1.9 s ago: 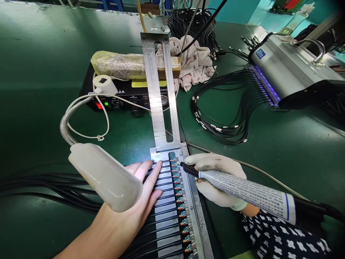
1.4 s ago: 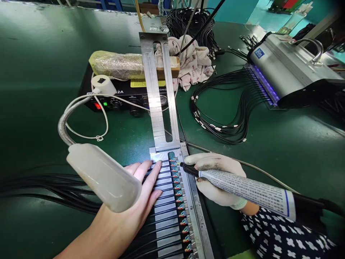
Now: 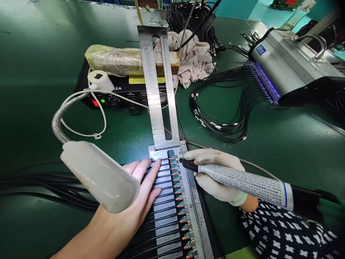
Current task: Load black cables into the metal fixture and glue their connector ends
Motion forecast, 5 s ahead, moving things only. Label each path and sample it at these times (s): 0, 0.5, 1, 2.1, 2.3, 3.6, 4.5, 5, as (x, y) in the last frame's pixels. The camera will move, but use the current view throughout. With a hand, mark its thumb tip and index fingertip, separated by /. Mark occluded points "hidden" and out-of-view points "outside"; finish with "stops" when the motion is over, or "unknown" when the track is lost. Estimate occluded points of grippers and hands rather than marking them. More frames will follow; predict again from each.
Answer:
paper-wrapped glue dispensing pen: (253, 185) (268, 189) (258, 190) (261, 194) (262, 194) (266, 204) (269, 207) (269, 207)
left hand: (156, 187)/(157, 163) (155, 187)/(158, 164) (156, 186)/(158, 163) (155, 186)/(158, 163) (155, 186)/(158, 163) (156, 184)/(158, 162) (174, 228)/(167, 181) (175, 229)/(168, 182)
right hand: (193, 174)/(195, 167) (200, 177)/(203, 168) (195, 178)/(197, 171) (197, 180)/(199, 178) (197, 180)/(199, 177) (197, 186)/(200, 180) (198, 193)/(201, 185) (198, 193)/(201, 184)

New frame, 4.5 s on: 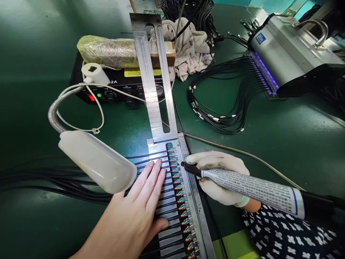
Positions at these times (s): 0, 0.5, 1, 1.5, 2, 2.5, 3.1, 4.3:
paper-wrapped glue dispensing pen: (261, 190) (261, 190) (259, 187) (258, 185) (261, 188) (265, 200) (265, 201) (267, 202)
left hand: (173, 214)/(166, 172) (174, 215)/(166, 173) (177, 218)/(166, 173) (177, 218)/(166, 172) (177, 219)/(165, 173) (178, 215)/(165, 173) (177, 221)/(165, 173) (177, 221)/(164, 173)
right hand: (195, 181)/(197, 173) (195, 181)/(197, 172) (196, 176)/(198, 170) (195, 174)/(197, 168) (197, 176)/(198, 171) (198, 183)/(200, 179) (198, 187)/(199, 179) (200, 189)/(200, 182)

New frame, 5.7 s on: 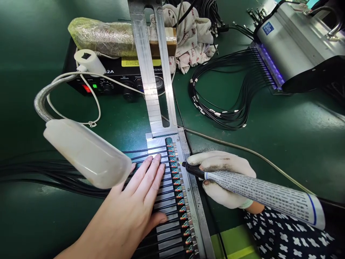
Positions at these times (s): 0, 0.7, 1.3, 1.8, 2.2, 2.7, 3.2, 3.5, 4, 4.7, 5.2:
paper-wrapped glue dispensing pen: (270, 194) (292, 216) (272, 214) (276, 218) (276, 219) (272, 207) (274, 211) (275, 213) (283, 228) (279, 223) (282, 227)
left hand: (175, 215)/(164, 167) (172, 223)/(166, 174) (168, 225)/(168, 181) (170, 223)/(168, 179) (171, 224)/(168, 178) (169, 223)/(168, 179) (171, 224)/(168, 179) (173, 228)/(167, 180) (170, 231)/(168, 185) stops
right hand: (200, 182)/(201, 174) (205, 193)/(208, 181) (199, 193)/(200, 183) (199, 198)/(201, 188) (200, 197)/(202, 188) (199, 190)/(201, 181) (201, 191)/(202, 184) (201, 192)/(202, 186) (204, 200)/(206, 193) stops

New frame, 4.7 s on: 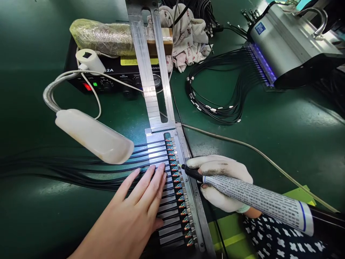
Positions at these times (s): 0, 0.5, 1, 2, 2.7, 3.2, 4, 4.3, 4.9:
paper-wrapped glue dispensing pen: (264, 200) (266, 203) (264, 197) (262, 196) (285, 225) (269, 215) (270, 216) (271, 217) (267, 207)
left hand: (168, 220)/(167, 178) (167, 219)/(167, 178) (168, 220)/(168, 179) (168, 219)/(168, 179) (169, 223)/(167, 180) (167, 230)/(169, 188) stops
right hand: (198, 188)/(198, 178) (200, 189)/(199, 179) (199, 186)/(199, 177) (199, 184)/(199, 176) (207, 198)/(207, 187) (201, 195)/(200, 186) (202, 197)/(202, 188) (202, 198)/(202, 189) (201, 192)/(202, 183)

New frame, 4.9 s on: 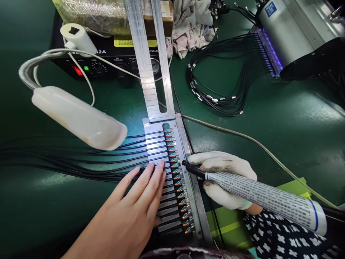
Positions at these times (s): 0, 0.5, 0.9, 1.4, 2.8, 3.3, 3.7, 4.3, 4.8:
paper-wrapped glue dispensing pen: (270, 198) (270, 199) (275, 202) (271, 195) (277, 218) (280, 219) (280, 220) (275, 212) (283, 232)
left hand: (164, 218)/(167, 177) (164, 218)/(168, 177) (164, 218)/(168, 177) (164, 218)/(168, 177) (161, 227)/(168, 187) (162, 227)/(168, 186) (161, 227)/(168, 186) (163, 229)/(167, 187) (163, 220)/(167, 184)
right hand: (200, 183)/(202, 174) (201, 184)/(201, 175) (203, 186)/(202, 177) (202, 183)/(202, 175) (202, 196)/(204, 186) (204, 198)/(204, 187) (204, 198)/(204, 187) (202, 193)/(203, 182) (205, 209)/(206, 195)

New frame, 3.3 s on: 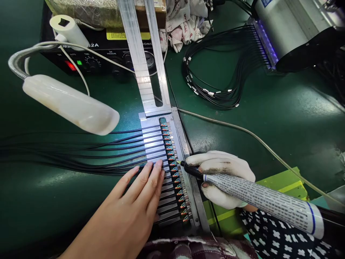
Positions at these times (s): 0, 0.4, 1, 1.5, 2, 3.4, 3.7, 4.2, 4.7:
paper-wrapped glue dispensing pen: (268, 200) (268, 200) (264, 193) (271, 211) (271, 210) (274, 212) (272, 209) stops
left hand: (160, 216)/(166, 178) (160, 216)/(165, 178) (161, 218)/(165, 179) (161, 209)/(165, 176) (162, 211)/(166, 176) (160, 210)/(165, 177) (158, 211)/(165, 177) (157, 211)/(165, 178) (160, 209)/(164, 177)
right hand: (199, 186)/(199, 176) (198, 186)/(199, 175) (197, 181)/(198, 170) (200, 196)/(201, 183) (201, 193)/(201, 182) (204, 193)/(203, 184) (201, 192)/(202, 181) stops

